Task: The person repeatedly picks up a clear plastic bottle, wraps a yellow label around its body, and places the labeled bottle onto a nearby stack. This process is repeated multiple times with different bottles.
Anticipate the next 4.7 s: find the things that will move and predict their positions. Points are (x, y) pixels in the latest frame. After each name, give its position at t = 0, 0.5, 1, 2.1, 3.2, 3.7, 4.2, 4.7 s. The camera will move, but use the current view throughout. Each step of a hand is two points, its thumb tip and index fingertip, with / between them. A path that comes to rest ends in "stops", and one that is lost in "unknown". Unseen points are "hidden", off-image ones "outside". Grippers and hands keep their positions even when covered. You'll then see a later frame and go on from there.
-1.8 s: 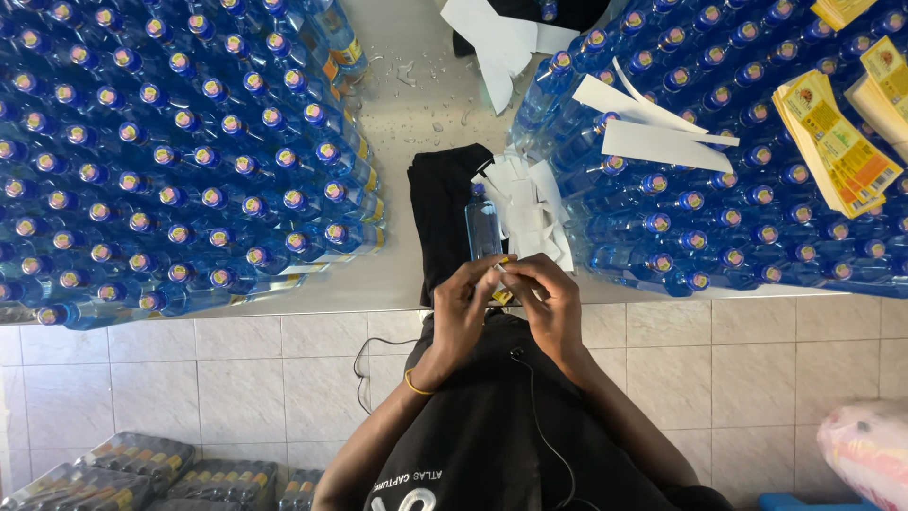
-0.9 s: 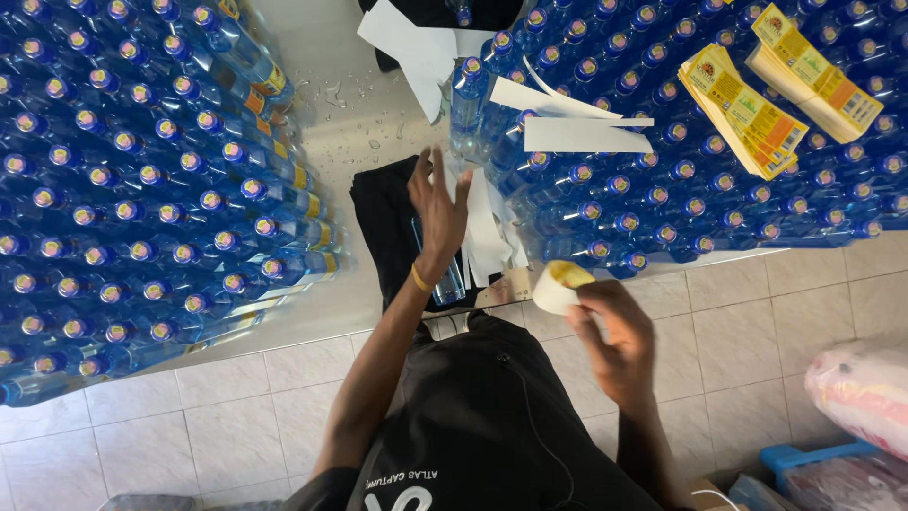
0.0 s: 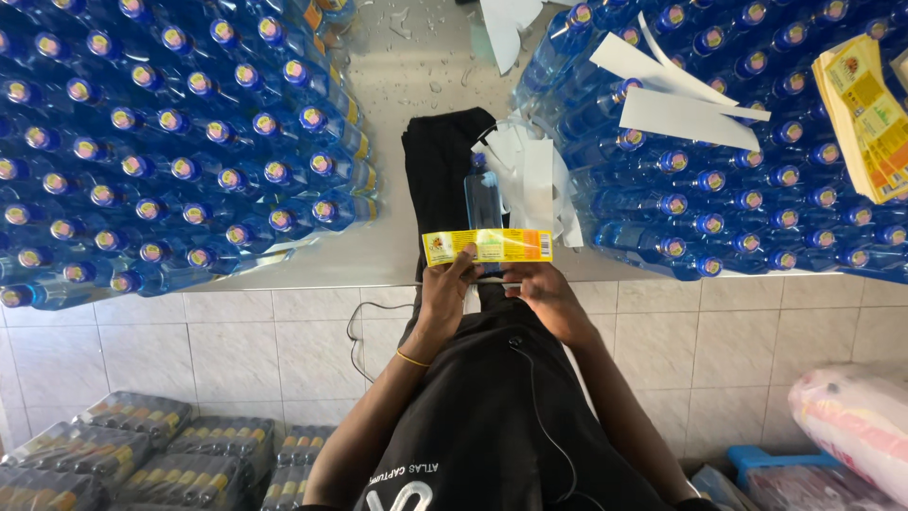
clear blue-capped plastic bottle: (484, 212) (484, 212) (484, 212) (488, 215) (445, 245) (471, 249) (502, 223) (488, 220)
yellow bottle label: (488, 247) (489, 253) (490, 252) (493, 250) (483, 277) (479, 294) (503, 286) (484, 280)
left hand: (476, 253)/(473, 253) (478, 260)/(471, 268) (482, 257)/(472, 268) (491, 260)/(479, 267) (451, 209)/(424, 171) (453, 200)/(455, 159) (483, 279)/(473, 219) (469, 277)/(463, 219)
right hand: (521, 295)/(515, 261) (506, 259)/(511, 261) (504, 259)/(512, 259) (481, 272)/(513, 241) (468, 290)/(487, 233) (495, 266)/(484, 222) (544, 233)/(493, 225) (498, 251)/(506, 212)

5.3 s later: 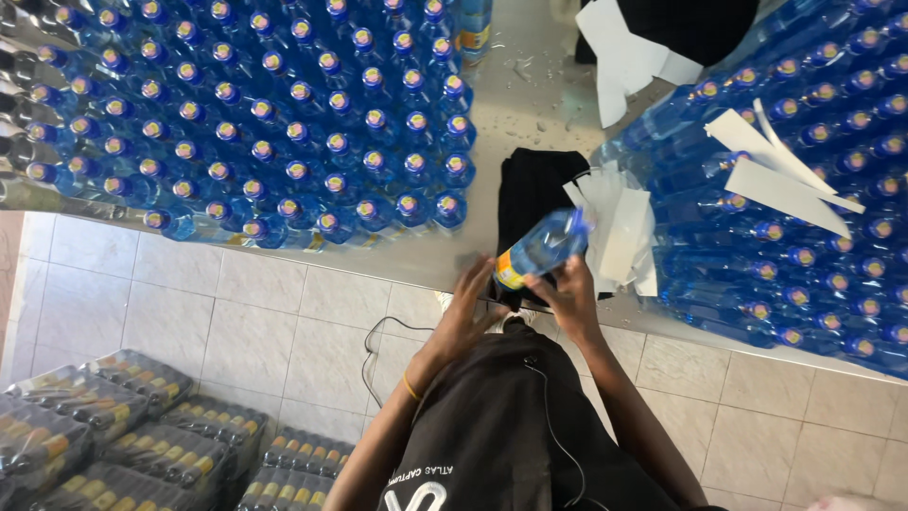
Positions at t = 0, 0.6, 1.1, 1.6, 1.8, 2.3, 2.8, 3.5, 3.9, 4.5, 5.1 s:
clear blue-capped plastic bottle: (541, 248) (385, 256) (333, 250) stops
clear blue-capped plastic bottle: hidden hidden hidden (719, 291) (719, 291) (709, 299) (605, 273) (564, 239) (595, 229) stops
yellow bottle label: (509, 270) (411, 259) hidden hidden hidden hidden hidden hidden hidden hidden hidden
yellow bottle label: hidden hidden hidden hidden hidden outside (816, 221) (664, 261) (637, 275) (637, 267) (630, 272)
bunch of white paper strips: (782, 175) (782, 175) (782, 175) (782, 175) (782, 175) (782, 175) (760, 157) (645, 211) (645, 211) hidden hidden
left hand: (509, 320)/(496, 270) (400, 269)/(355, 256) (345, 263)/(299, 266) unknown
right hand: (522, 291)/(542, 253) (414, 288)/(422, 249) (597, 306)/(595, 291) outside outside outside (805, 208)/(816, 195) (666, 248)/(668, 249) (643, 276)/(653, 265) (609, 281)/(643, 251) (628, 279)/(635, 259)

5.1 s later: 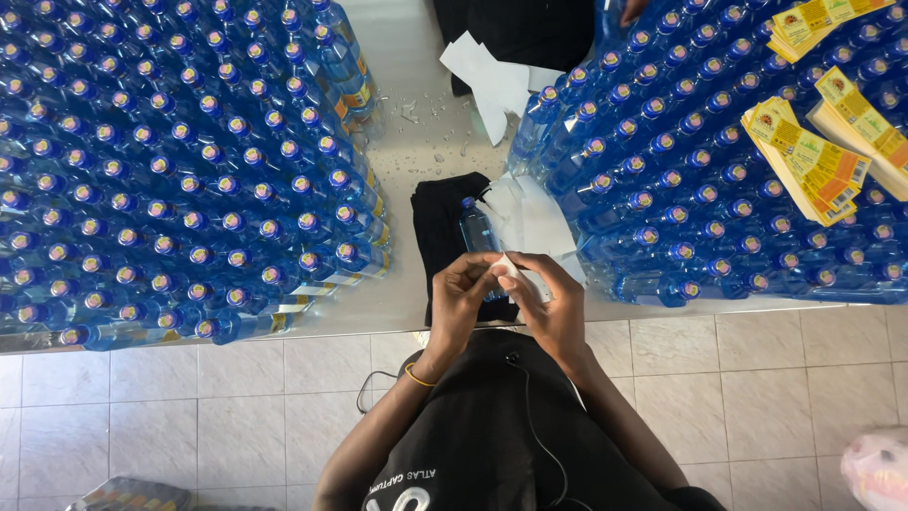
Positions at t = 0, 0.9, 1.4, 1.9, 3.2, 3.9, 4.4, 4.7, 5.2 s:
yellow bottle label: (511, 275) (502, 292) (515, 272) (541, 282) (573, 259) (509, 259) (484, 271) (490, 281) (495, 282)
left hand: (506, 275)/(507, 264) (506, 274)/(492, 238) (499, 285)/(506, 263) (530, 269)/(539, 262) (513, 220)/(499, 185) (490, 286)/(484, 275) (468, 281)/(469, 284) (480, 291)/(475, 299) (487, 291)/(479, 300)
right hand: (506, 282)/(509, 262) (531, 288)/(525, 279) (540, 275)/(535, 269) (548, 280)/(543, 270) (584, 279)/(585, 269) (479, 293)/(479, 274) (514, 281)/(513, 281) (516, 285)/(525, 280) (518, 288)/(523, 281)

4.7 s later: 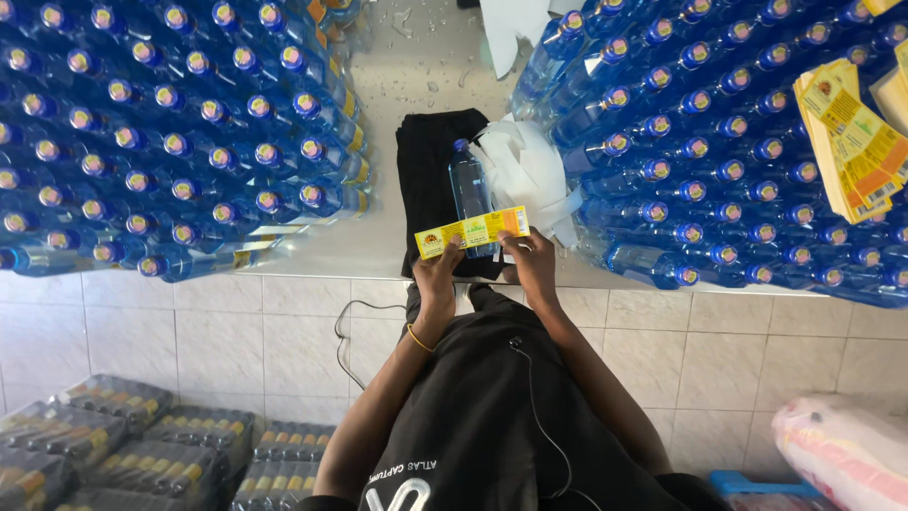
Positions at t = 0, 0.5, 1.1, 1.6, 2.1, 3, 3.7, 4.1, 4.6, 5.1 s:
clear blue-capped plastic bottle: (472, 197) (472, 197) (472, 197) (481, 191) (429, 204) (428, 277) (427, 244) (510, 240) (546, 235) (484, 217)
yellow bottle label: (472, 231) (478, 233) (479, 232) (484, 228) (468, 249) (459, 295) (477, 263) (514, 271) (526, 275) (484, 267)
left hand: (460, 242)/(455, 249) (468, 242)/(459, 251) (470, 242)/(461, 253) (474, 236)/(464, 248) (373, 268)/(386, 220) (460, 216)/(424, 132) (450, 167)/(416, 117) (515, 172)/(502, 119) (518, 274)/(505, 204) (466, 260)/(466, 198)
right hand: (501, 240)/(511, 233) (502, 241)/(509, 234) (503, 241)/(510, 236) (484, 247)/(510, 233) (487, 285)/(500, 240) (469, 272)/(476, 215) (463, 267)/(489, 211) (538, 265)/(521, 218) (584, 213)/(526, 218) (503, 232)/(514, 197)

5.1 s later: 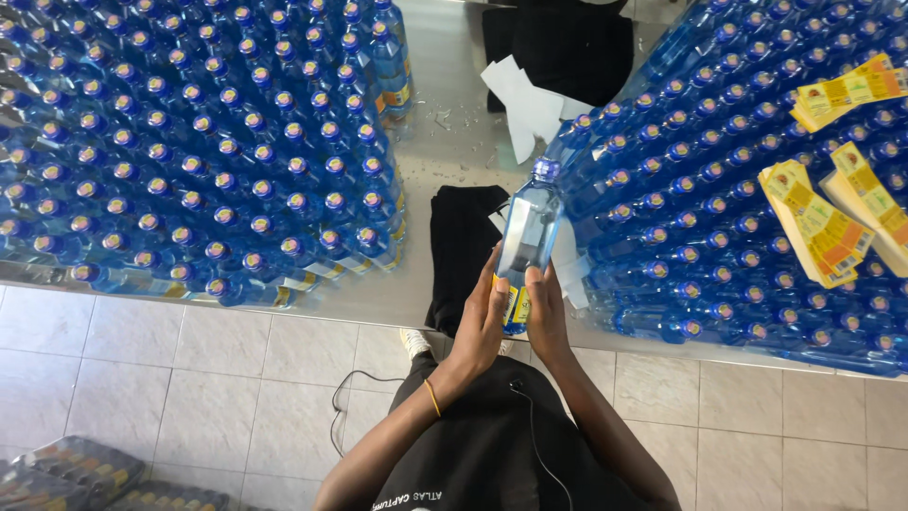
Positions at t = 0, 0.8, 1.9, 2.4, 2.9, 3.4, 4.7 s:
clear blue-capped plastic bottle: (526, 246) (404, 298) hidden hidden hidden (298, 299) (298, 299)
clear blue-capped plastic bottle: hidden hidden hidden (610, 227) (589, 218) (488, 274) (495, 269)
yellow bottle label: (514, 304) (389, 312) hidden hidden hidden hidden hidden
yellow bottle label: hidden hidden (829, 207) (833, 207) (854, 211) (567, 289) (534, 268)
left hand: (505, 288)/(503, 243) (406, 351)/(380, 298) (386, 297)/(341, 309) (616, 253)/(612, 202) (588, 241)/(558, 202) (503, 254)/(480, 232) (526, 271)/(527, 267)
right hand: (530, 278)/(537, 253) (395, 331)/(416, 301) (794, 234)/(810, 222) (795, 204)/(796, 201) (865, 224)/(866, 220) (570, 279)/(574, 265) (528, 282)/(536, 266)

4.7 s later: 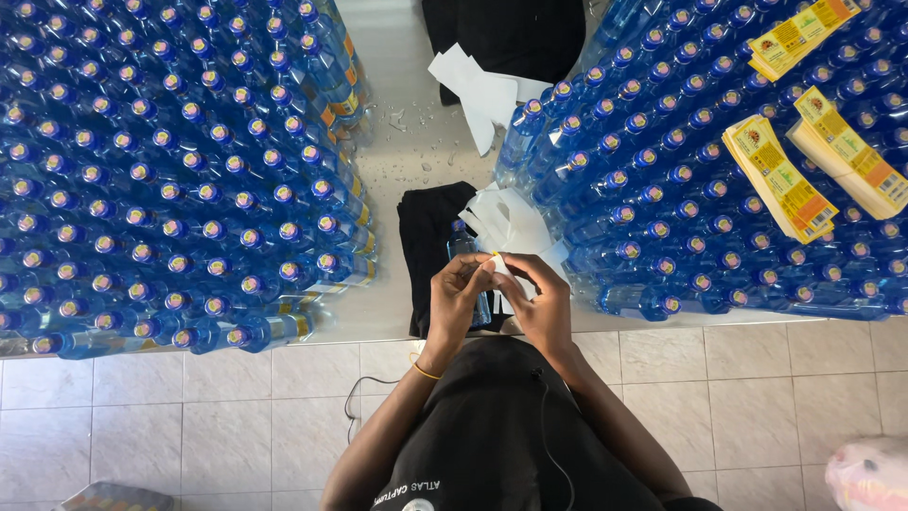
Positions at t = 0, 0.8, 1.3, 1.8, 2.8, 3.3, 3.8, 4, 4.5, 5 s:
yellow bottle label: (499, 270) (481, 283) (492, 290) (479, 282) (562, 273) (560, 272) (688, 293) (632, 261) (481, 249) (465, 254)
white label backing strip: hidden hidden hidden hidden hidden (523, 258) (537, 235) (543, 233) hidden hidden
left hand: (494, 272)/(496, 267) (473, 274)/(477, 265) (485, 288)/(489, 277) (482, 280)/(480, 259) (526, 302)/(523, 278) (500, 251)/(510, 262) (531, 199)/(527, 190) (545, 244)/(542, 219) (461, 260)/(460, 255) (443, 261)/(442, 260)
right hand: (497, 283)/(503, 265) (541, 294)/(540, 283) (507, 293)/(500, 286) (529, 298)/(527, 288) (536, 289)/(534, 282) (585, 289)/(581, 284) (717, 314)/(712, 306) (638, 282)/(635, 279) (501, 340)/(478, 296) (422, 505)/(354, 492)

